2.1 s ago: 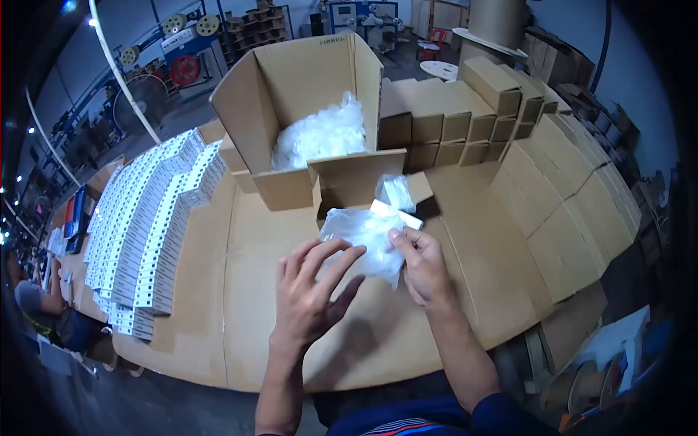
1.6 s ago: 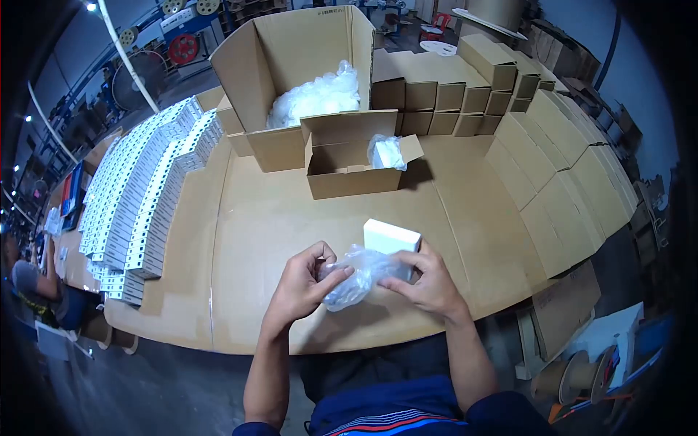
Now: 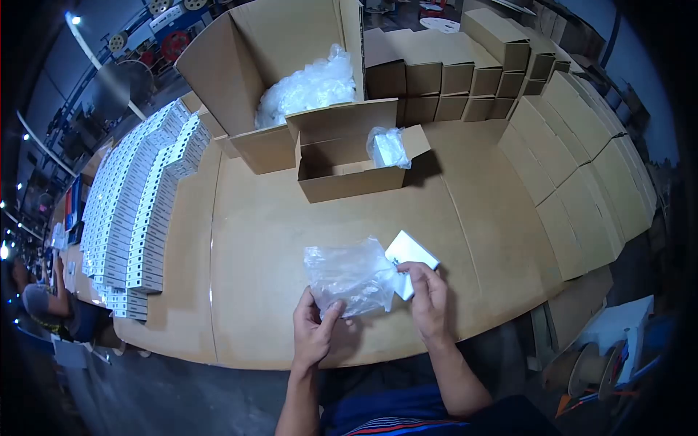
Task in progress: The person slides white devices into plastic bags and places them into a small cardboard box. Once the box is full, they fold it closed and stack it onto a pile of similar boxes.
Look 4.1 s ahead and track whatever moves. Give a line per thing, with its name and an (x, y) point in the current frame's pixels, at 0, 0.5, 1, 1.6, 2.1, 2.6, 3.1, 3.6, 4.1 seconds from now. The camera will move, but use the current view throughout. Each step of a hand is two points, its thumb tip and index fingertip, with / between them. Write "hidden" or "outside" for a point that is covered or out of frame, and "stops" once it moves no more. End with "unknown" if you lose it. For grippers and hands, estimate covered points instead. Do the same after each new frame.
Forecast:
white square device: (410, 262) (398, 262) (418, 261) (361, 287) (360, 289) (353, 286) (363, 303) (367, 302) (363, 308)
clear plastic bag: (349, 278) (355, 292) (365, 308) (367, 322) (368, 320) (359, 303) (359, 301) (362, 298) (355, 305)
left hand: (340, 297)/(335, 291) (365, 316)/(346, 285) (368, 315)/(355, 300) (368, 324)/(354, 299) (359, 315)/(356, 293) (322, 302)/(338, 285) (329, 307)/(329, 273) (339, 294)/(349, 290) (326, 293)/(335, 302)
right hand: (413, 266)/(397, 273) (386, 283)/(386, 286) (428, 276)/(426, 267) (373, 305)/(360, 286) (381, 280)/(361, 274) (388, 289)/(388, 282) (395, 288)/(398, 285) (392, 290)/(396, 279) (383, 316)/(377, 296)

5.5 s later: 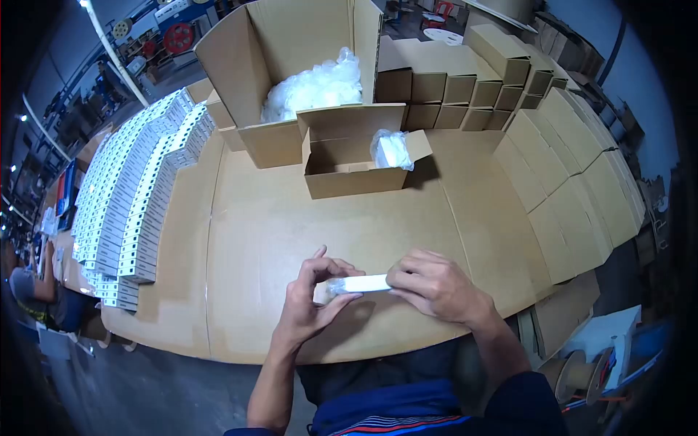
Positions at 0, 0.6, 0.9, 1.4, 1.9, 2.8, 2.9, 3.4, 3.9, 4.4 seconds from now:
white square device: (361, 286) (387, 135) (382, 144) (381, 152) stops
clear plastic bag: (354, 287) (384, 130) (380, 142) (379, 151) (374, 151) stops
white square device: hidden hidden hidden hidden hidden (156, 125) (156, 126) (157, 123) (216, 151) (328, 62)
left hand: (356, 292)/(337, 268) (321, 210)/(317, 171) (313, 209)/(307, 170) (314, 211)/(307, 170) (197, 182)/(180, 156) (184, 169)/(169, 149) (186, 170)/(168, 150) (185, 168)/(163, 152) (176, 162)/(201, 163) (311, 81)/(303, 87)
right hand: (395, 293)/(395, 284) (390, 149)/(398, 138) (381, 155)/(384, 142) (382, 158)/(388, 160) (311, 136)/(320, 100) (166, 123)/(162, 112) (166, 124)/(161, 115) (164, 126)/(166, 114) (228, 150)/(234, 139) (336, 69)/(319, 61)

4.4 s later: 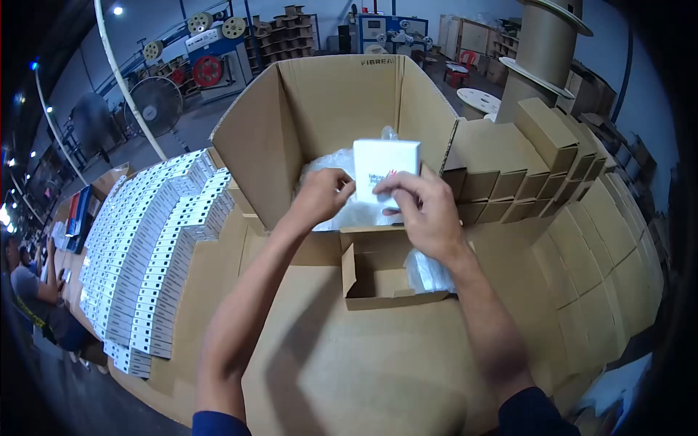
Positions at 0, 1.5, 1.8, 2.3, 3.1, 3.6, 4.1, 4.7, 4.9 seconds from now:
white square device: (386, 181) (470, 405) (442, 408) (444, 423) (452, 417) (479, 405) (440, 431) (430, 434) (419, 432)
clear plastic bag: hidden (414, 427) (406, 431) outside (417, 429) outside stops
left hand: (356, 184)/(344, 186) (383, 424)/(377, 424) outside outside outside/(358, 410) outside/(400, 429) outside/(401, 430) outside/(402, 428) outside/(397, 425)
right hand: (395, 191)/(376, 179) (477, 430)/(458, 407) (430, 427)/(432, 413) outside/(439, 431) (443, 435)/(446, 429) (485, 415)/(491, 397) outside/(477, 419) (446, 428)/(457, 415) (438, 421)/(446, 411)

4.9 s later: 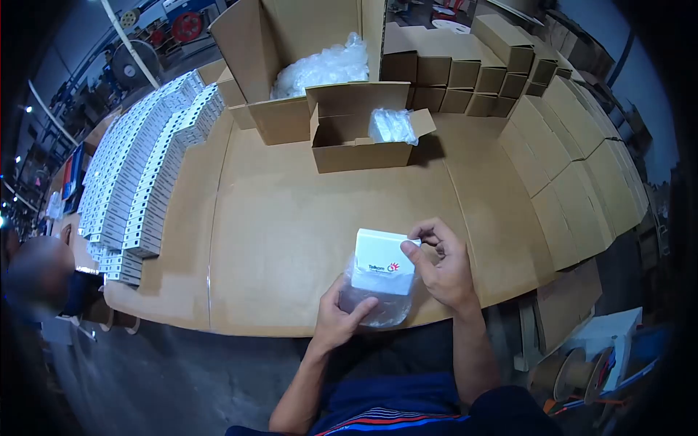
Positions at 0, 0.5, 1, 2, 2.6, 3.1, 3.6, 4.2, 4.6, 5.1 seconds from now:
white square device: (385, 263) (363, 265) (369, 271) (373, 275) (381, 272) (377, 273) (386, 164) (379, 123) (378, 127) (374, 134)
clear plastic bag: (378, 292) (365, 286) (363, 268) (370, 272) (375, 268) (373, 274) (382, 160) (377, 122) (376, 127) (372, 134)
left hand: (373, 294)/(367, 274) (330, 271)/(349, 258) (322, 270)/(332, 243) (346, 266)/(360, 268) (346, 274)/(332, 254) (361, 283)/(353, 264) (339, 215)/(326, 181) (342, 189)/(335, 147) (339, 191)/(332, 148) (191, 134)/(183, 119)
right hand: (402, 246)/(410, 237) (398, 269)/(399, 258) (397, 275)/(403, 241) (386, 297)/(384, 280) (394, 284)/(396, 265) (394, 279)/(397, 259) (405, 173)/(410, 162) (376, 135)/(380, 126) (374, 135)/(379, 139) (296, 113)/(294, 92)

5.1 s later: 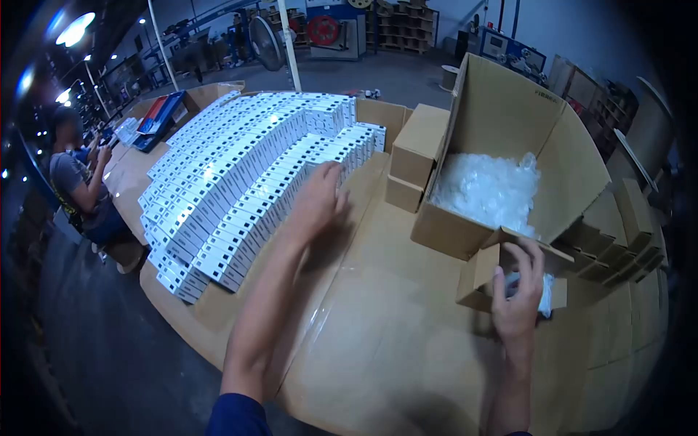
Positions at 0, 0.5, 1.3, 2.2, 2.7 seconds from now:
white square device: hidden (314, 120) (347, 159) (571, 167) (560, 164)
clear plastic bag: hidden hidden hidden (514, 224) (524, 180)
left hand: (344, 192)/(340, 167) (318, 127)/(323, 107) (344, 189)/(341, 181) (520, 232)/(528, 222) (513, 152)/(507, 150)
right hand: (499, 271)/(508, 246) (393, 176)/(393, 143) (369, 177)/(381, 135) (564, 185)/(558, 164) (543, 175)/(548, 159)

